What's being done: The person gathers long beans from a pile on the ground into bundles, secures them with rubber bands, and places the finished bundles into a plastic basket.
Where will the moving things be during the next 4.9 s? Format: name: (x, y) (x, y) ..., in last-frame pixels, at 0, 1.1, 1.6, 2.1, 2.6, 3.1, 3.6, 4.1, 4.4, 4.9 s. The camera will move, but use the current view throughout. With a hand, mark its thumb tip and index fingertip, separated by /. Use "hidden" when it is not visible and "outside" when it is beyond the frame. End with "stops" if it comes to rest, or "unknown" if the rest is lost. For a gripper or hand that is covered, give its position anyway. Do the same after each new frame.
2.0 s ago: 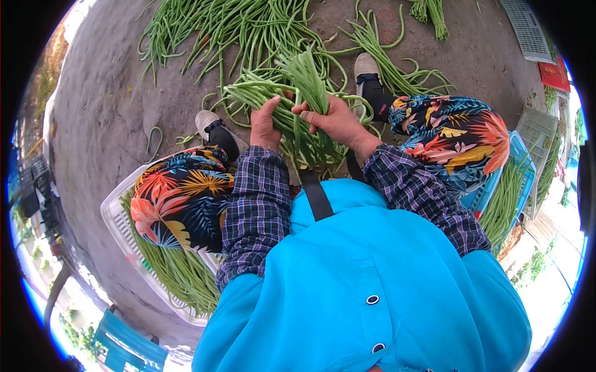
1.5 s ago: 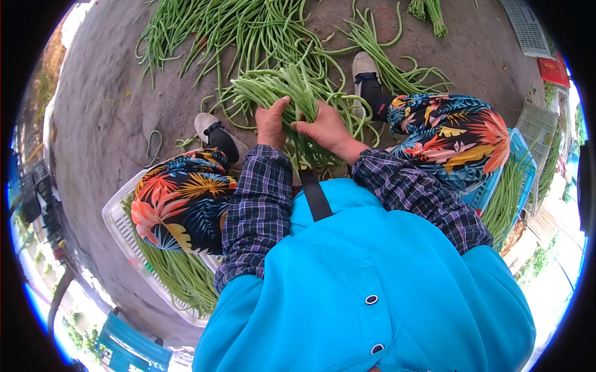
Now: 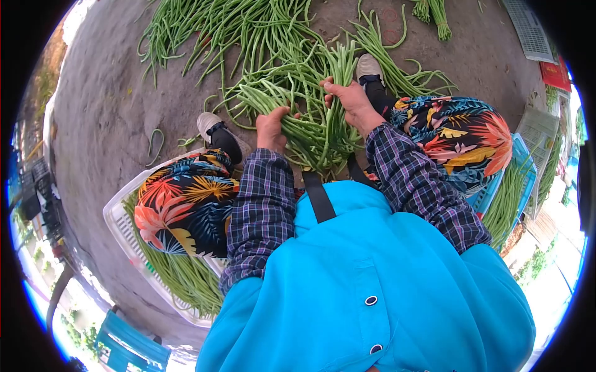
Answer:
thick bunch of long beans: (337, 102) (325, 88) (333, 91) (347, 90) (335, 86) (320, 93) (321, 90) (312, 94) (337, 95) (304, 108)
loose handful of curly long beans: (287, 119) (294, 106) (291, 115) (286, 121) (288, 115) (291, 106) (291, 100) (288, 97) (290, 112) (277, 101)
left hand: (284, 106)/(288, 104) (308, 118)/(307, 105) (301, 112)/(298, 98) (274, 101)/(277, 99) (270, 100)/(283, 95) (281, 97)/(295, 91) (290, 99)/(307, 92) (298, 101)/(311, 98) (269, 98)/(287, 91) (276, 97)/(293, 91)
right hand: (324, 85)/(324, 83) (309, 92)/(308, 90) (317, 84)/(314, 83) (349, 68)/(342, 63) (322, 83)/(322, 74) (303, 104)/(305, 93) (306, 103)/(308, 91) (312, 100)/(312, 89) (327, 84)/(326, 78) (301, 122)/(295, 101)

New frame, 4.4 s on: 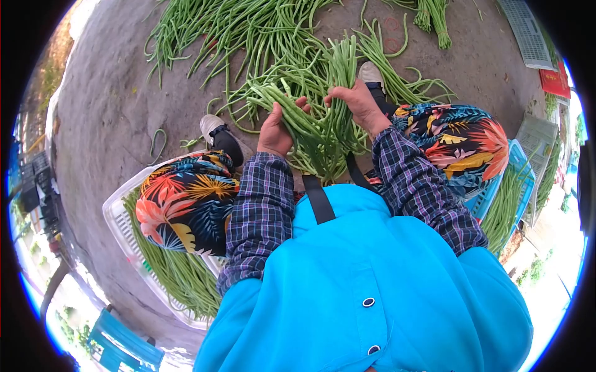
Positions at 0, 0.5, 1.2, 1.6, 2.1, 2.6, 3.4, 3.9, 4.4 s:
thick bunch of long beans: (340, 100) (308, 112) (334, 99) (315, 108) (313, 107) (325, 101) (339, 104) (324, 101) (318, 102)
loose handful of curly long beans: (293, 116) (281, 105) (296, 113) (283, 103) (280, 102) (290, 104) (293, 111) (290, 110) (285, 102)
left hand: (273, 102)/(291, 95) (280, 101)/(297, 96) (290, 106)/(300, 100) (292, 106)/(295, 98) (296, 105)/(299, 98) (293, 102)/(303, 96) (272, 100)/(286, 90) (278, 100)/(290, 91) (290, 98)/(303, 93)
right hand: (331, 90)/(330, 84) (305, 126)/(300, 106) (319, 100)/(321, 92) (306, 121)/(308, 105) (311, 120)/(306, 106) (315, 109)/(310, 96) (328, 93)/(324, 87) (313, 113)/(308, 101) (305, 113)/(302, 98)

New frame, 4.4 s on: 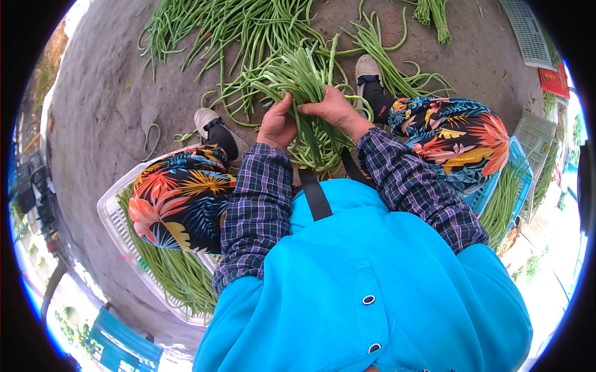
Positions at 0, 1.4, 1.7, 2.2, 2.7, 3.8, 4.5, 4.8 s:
thick bunch of long beans: (313, 95) (355, 98) (357, 94) (365, 136) (491, 123) (417, 105) (346, 115) (331, 140)
loose handful of curly long beans: (279, 95) (291, 111) (297, 113) (274, 103) (288, 99) (226, 119) stops
left hand: (285, 91)/(298, 86) (262, 102)/(268, 102) (285, 80)/(269, 70) (323, 128)/(317, 109) (301, 109)/(292, 100) (404, 150)/(382, 48) (372, 171)/(377, 117) (356, 188)/(360, 132)
right hand: (300, 106)/(297, 91) (360, 70)/(357, 65) (349, 83)/(347, 76) (377, 137)/(380, 122) unknown

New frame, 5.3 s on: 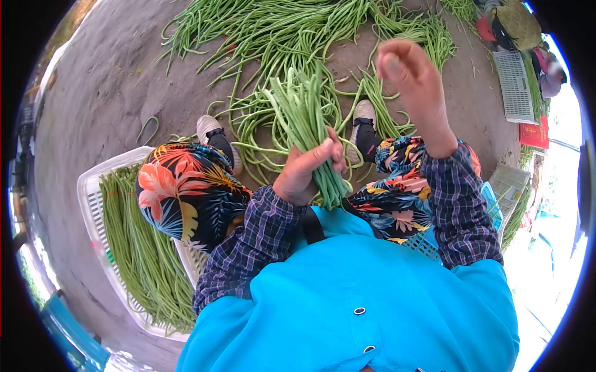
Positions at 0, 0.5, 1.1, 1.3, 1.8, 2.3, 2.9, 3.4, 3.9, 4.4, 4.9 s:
thick bunch of long beans: (315, 149) (319, 136) (325, 142) (329, 141) (325, 143) (328, 144) (330, 139) (330, 138) (336, 135) (348, 151) (346, 143)
left hand: (326, 141)/(336, 135) (339, 144)/(345, 133) (344, 158)/(343, 151) (348, 158)/(349, 145) (343, 151)/(347, 143) (346, 153)/(349, 149) (347, 154)/(348, 143) (343, 150)/(336, 133) (341, 151)/(336, 133) (333, 158)/(341, 139) (334, 155)/(335, 135)
right hand: (386, 58)/(379, 53) (342, 152)/(338, 136) (364, 128)/(367, 98) (358, 137)/(362, 98) (374, 127)/(361, 108) (357, 146)/(362, 126) (380, 108)/(386, 96) (340, 142)/(345, 124) (370, 114)/(373, 107) (376, 145)/(369, 131) (385, 133)/(380, 124)

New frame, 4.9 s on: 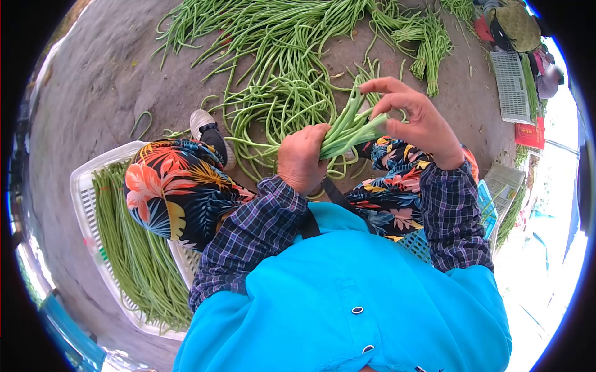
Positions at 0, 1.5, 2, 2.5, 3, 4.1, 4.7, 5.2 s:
thick bunch of long beans: (341, 138) (340, 139) (355, 153) (373, 137) (335, 135) (295, 100) (295, 98) (295, 112)
small bunch of long beans: (369, 73) (369, 73) (369, 73) (369, 73) (369, 73) (378, 91) (416, 81) (367, 91)
left hand: (328, 150)/(330, 130) (338, 152)/(336, 128) (356, 180)/(360, 169) (362, 185)/(335, 96) (353, 177)/(350, 146) (316, 104)/(308, 106) (313, 99)/(309, 98) (319, 105)/(315, 101)
right hand: (382, 128)/(376, 119) (414, 93)/(400, 74) (388, 172)/(346, 101) (353, 130)/(359, 111) (322, 139)/(330, 117) (371, 95)/(381, 97) (407, 82)/(407, 83) (362, 112)/(349, 95)

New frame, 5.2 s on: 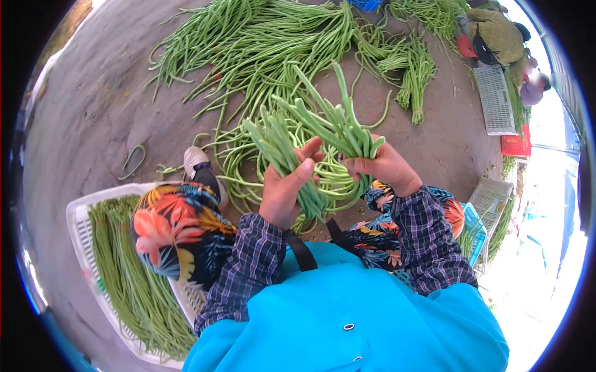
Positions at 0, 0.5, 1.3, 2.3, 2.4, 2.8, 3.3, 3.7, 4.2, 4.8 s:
thick bunch of long beans: (289, 167) (266, 175) (273, 168) (294, 161) (290, 163) (286, 173) (247, 165) (290, 166) (265, 155) (283, 163)
small bunch of long beans: (357, 147) (327, 194) (330, 183) (361, 175) (359, 177) (357, 176) (360, 173) (345, 177) (346, 178) (334, 185)
left hand: (311, 162)/(307, 155) (290, 167)/(285, 150) (292, 164)/(285, 148) (315, 180)/(315, 163) (314, 181)/(312, 160) (313, 180)/(309, 158) (272, 172)/(266, 150) (312, 173)/(310, 160) (290, 160)/(282, 145) (302, 170)/(300, 155)
right hand: (351, 163)/(339, 146) (316, 202)/(305, 179) (314, 190)/(314, 173) (327, 173)/(331, 155) (325, 175)/(329, 156) (335, 166)/(324, 153) (345, 168)/(331, 152) (329, 173)/(324, 168) (331, 178)/(326, 180) (319, 189)/(315, 192)

